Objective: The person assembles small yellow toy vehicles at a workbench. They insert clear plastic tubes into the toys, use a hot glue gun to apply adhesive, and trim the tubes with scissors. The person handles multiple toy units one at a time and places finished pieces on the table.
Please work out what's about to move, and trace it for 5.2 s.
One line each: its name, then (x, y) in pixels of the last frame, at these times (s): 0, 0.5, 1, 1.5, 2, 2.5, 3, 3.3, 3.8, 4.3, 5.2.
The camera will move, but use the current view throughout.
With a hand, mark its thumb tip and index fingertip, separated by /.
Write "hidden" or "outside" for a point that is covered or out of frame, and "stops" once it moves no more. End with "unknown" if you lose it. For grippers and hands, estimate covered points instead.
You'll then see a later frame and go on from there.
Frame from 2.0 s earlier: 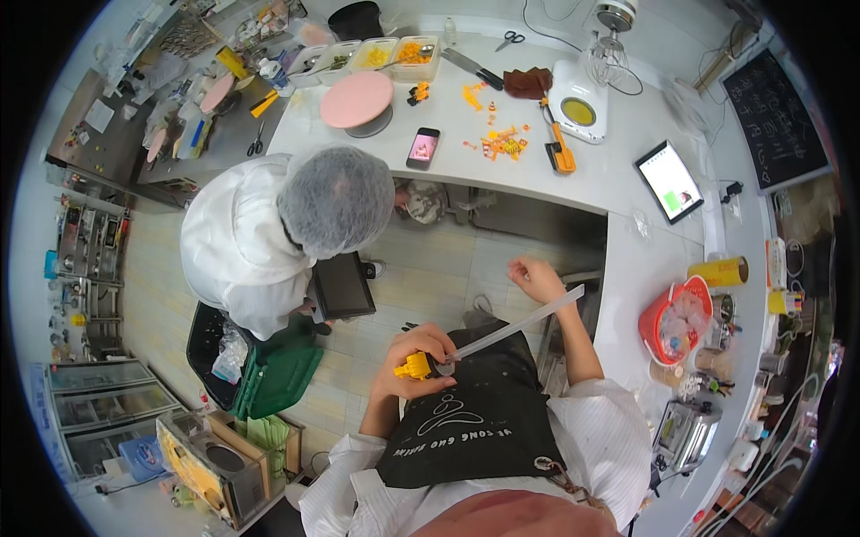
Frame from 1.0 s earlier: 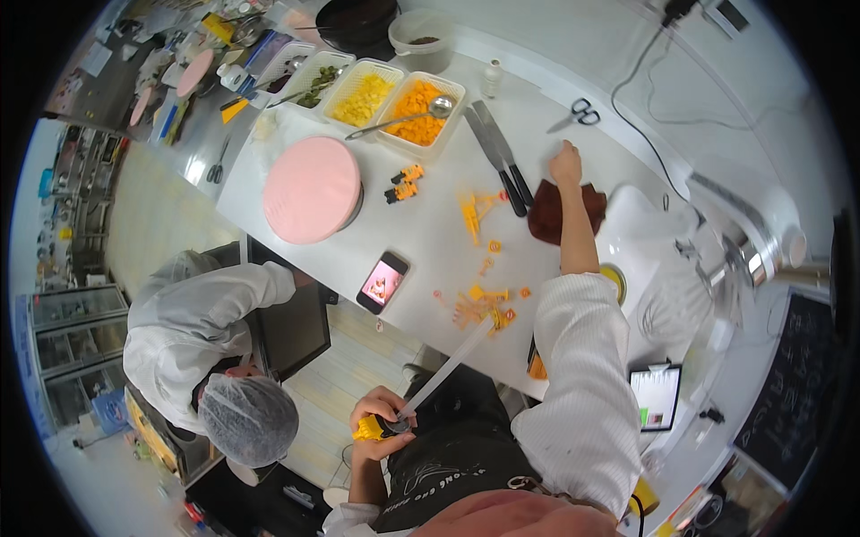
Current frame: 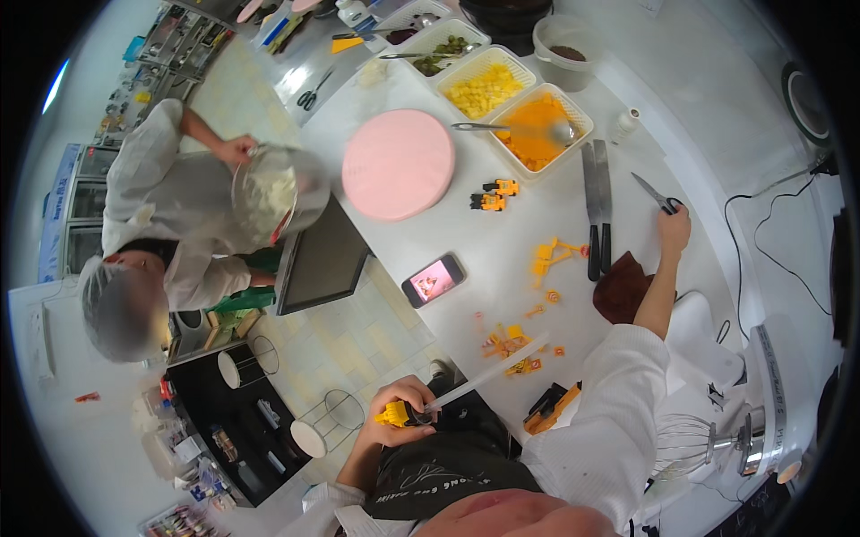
yellow toy bulldozer with clear tube: (398, 415) (373, 446) (342, 456) (336, 496) (354, 536) outside outside stops
black-handled scissors: (660, 197) (653, 221) (627, 255) (448, 526) outside (331, 536) outside outside outside outside outside
left hand: (433, 431)/(419, 409) (408, 459)/(391, 443) (371, 471)/(355, 455) (350, 515)/(347, 507) outside outside outside outside outside outside outside
right hand: (663, 213)/(678, 209) (648, 230)/(662, 239) (624, 250)/(628, 248) (425, 514)/(443, 508) outside (329, 529)/(329, 524) outside outside outside outside/(328, 536) outside/(326, 533)

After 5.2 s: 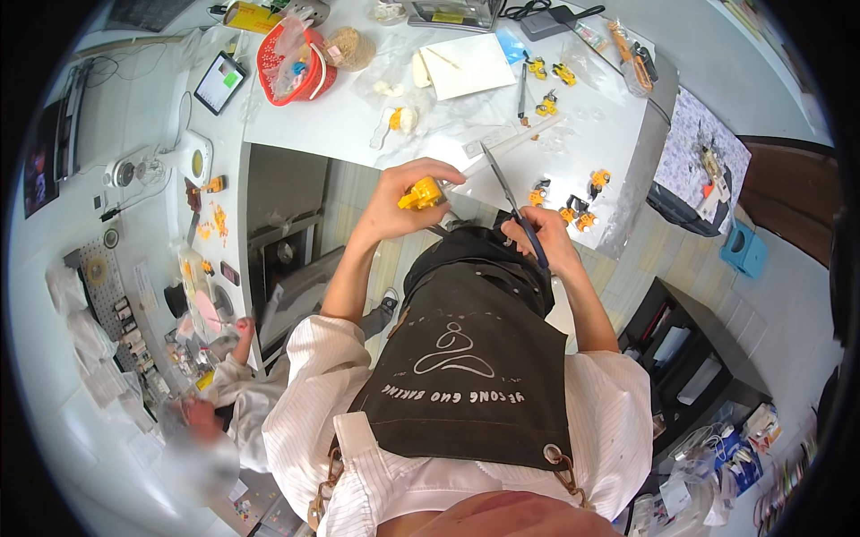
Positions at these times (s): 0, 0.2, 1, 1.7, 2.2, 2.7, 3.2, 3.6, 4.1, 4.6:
yellow toy bulldozer with clear tube: (425, 193) (439, 177) (404, 193) (334, 277) (298, 329) (310, 322) (301, 288) (360, 256) (355, 252) (355, 278)
black-handled scissors: (515, 205) (516, 199) (623, 141) (612, 124) stops
left hand: (443, 208)/(459, 180) (455, 193)/(469, 172) (433, 205)/(419, 176) (410, 273)/(379, 226) (379, 307)/(336, 275) (371, 314)/(336, 279) (353, 283)/(339, 255) (370, 275)/(367, 255) (379, 262)/(374, 241) (380, 283)/(371, 252)
right hand: (502, 225)/(520, 239) (504, 212)/(519, 231) (619, 156)/(632, 155) (447, 237)/(435, 206) (372, 285)/(358, 275) (373, 283)/(365, 270) (473, 246)/(473, 236) (534, 271)/(540, 269) (519, 288)/(522, 286) (488, 261)/(490, 252)

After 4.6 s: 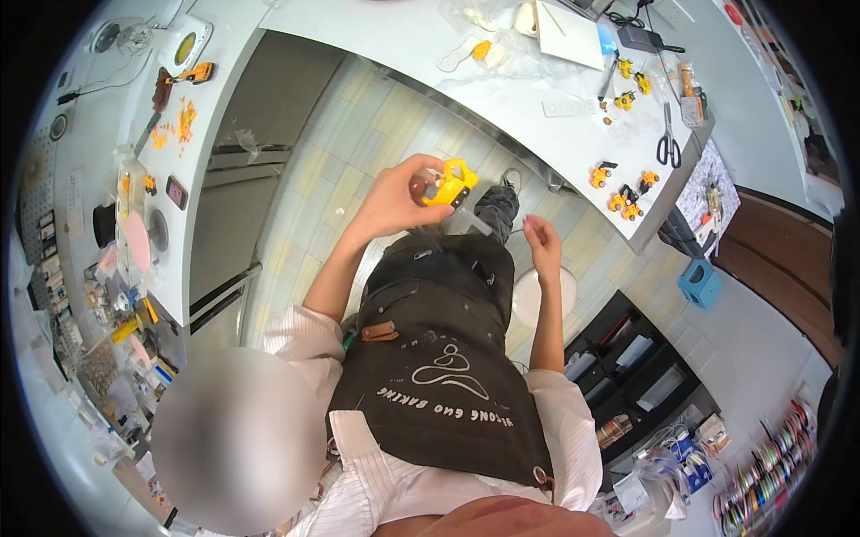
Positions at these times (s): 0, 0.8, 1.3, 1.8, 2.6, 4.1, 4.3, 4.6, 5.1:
yellow toy bulldozer with clear tube: (451, 185) (562, 145) (580, 139) stops
left hand: (446, 211)/(441, 170) (422, 186)/(420, 174) (400, 201)/(399, 196) (396, 227)/(394, 221) (409, 235)/(394, 221) (459, 209)/(451, 198) (463, 208)/(456, 196) (472, 210)/(472, 204) (486, 198)/(488, 194)
right hand: (527, 227)/(526, 218) (566, 145)/(562, 147) (556, 211)/(568, 206) (540, 284)/(544, 287) (539, 305)/(569, 305) (538, 218)/(539, 218) (514, 191)/(516, 192) (515, 186)/(518, 190) (520, 195)/(518, 198)

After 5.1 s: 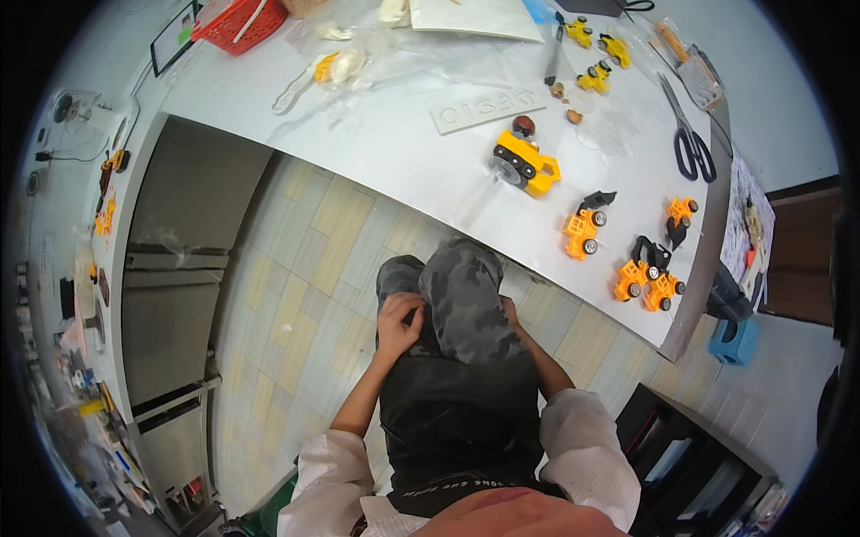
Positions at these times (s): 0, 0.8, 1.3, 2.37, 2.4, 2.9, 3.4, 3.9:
left hand: (420, 309)/(422, 303) (423, 313)/(424, 308) (416, 319)/(407, 310) (473, 282)/(479, 278) (471, 284)/(478, 279) stops
right hand: (490, 295)/(488, 299) (512, 292)/(509, 291) (488, 296)/(485, 290) (477, 306)/(489, 289) (473, 308)/(485, 289) (473, 319)/(475, 296) (477, 316)/(481, 291) (488, 313)/(483, 288)

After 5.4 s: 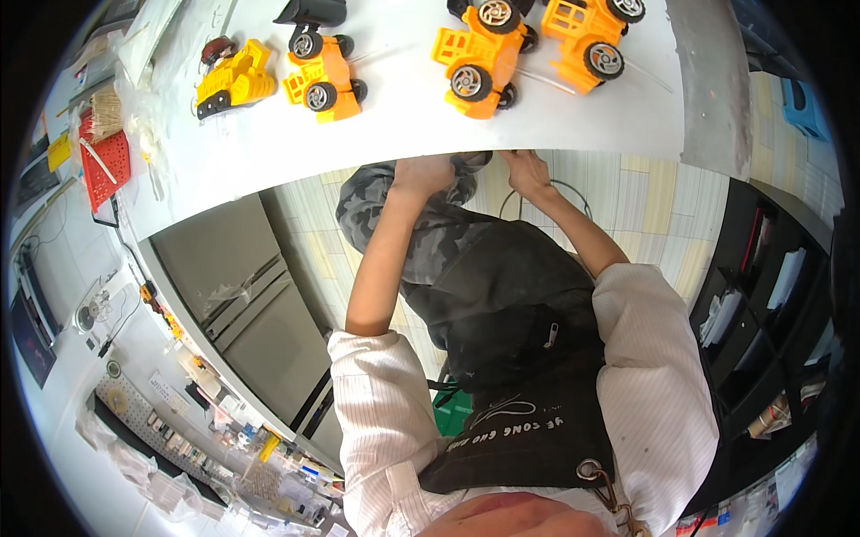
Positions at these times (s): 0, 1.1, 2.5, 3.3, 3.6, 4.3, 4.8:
right hand: (517, 167)/(492, 141) (513, 168)/(487, 141) (517, 165)/(500, 140) (519, 171)/(498, 140) (516, 170)/(498, 137) (511, 171)/(488, 141) (499, 177)/(485, 143)

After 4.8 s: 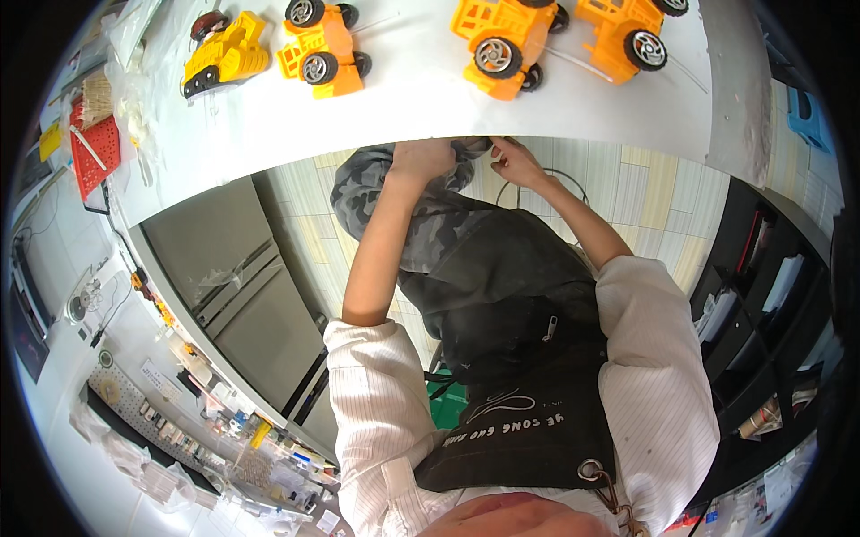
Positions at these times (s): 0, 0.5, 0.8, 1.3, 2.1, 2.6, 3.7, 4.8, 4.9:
left hand: (446, 144)/(458, 135) (446, 144)/(458, 133) (446, 143)/(457, 134) (446, 143)/(458, 134) (446, 147)/(460, 138) (436, 192)/(445, 181) (509, 197)/(516, 193) (476, 206)/(478, 200) (431, 221)/(430, 214)
right hand: (498, 165)/(484, 130) (507, 164)/(484, 135) (513, 159)/(492, 127) (502, 167)/(482, 139) (492, 168)/(487, 146) (555, 138)/(553, 133) (667, 71)/(672, 15) (704, 45)/(720, 12) (747, 83)/(760, 77)

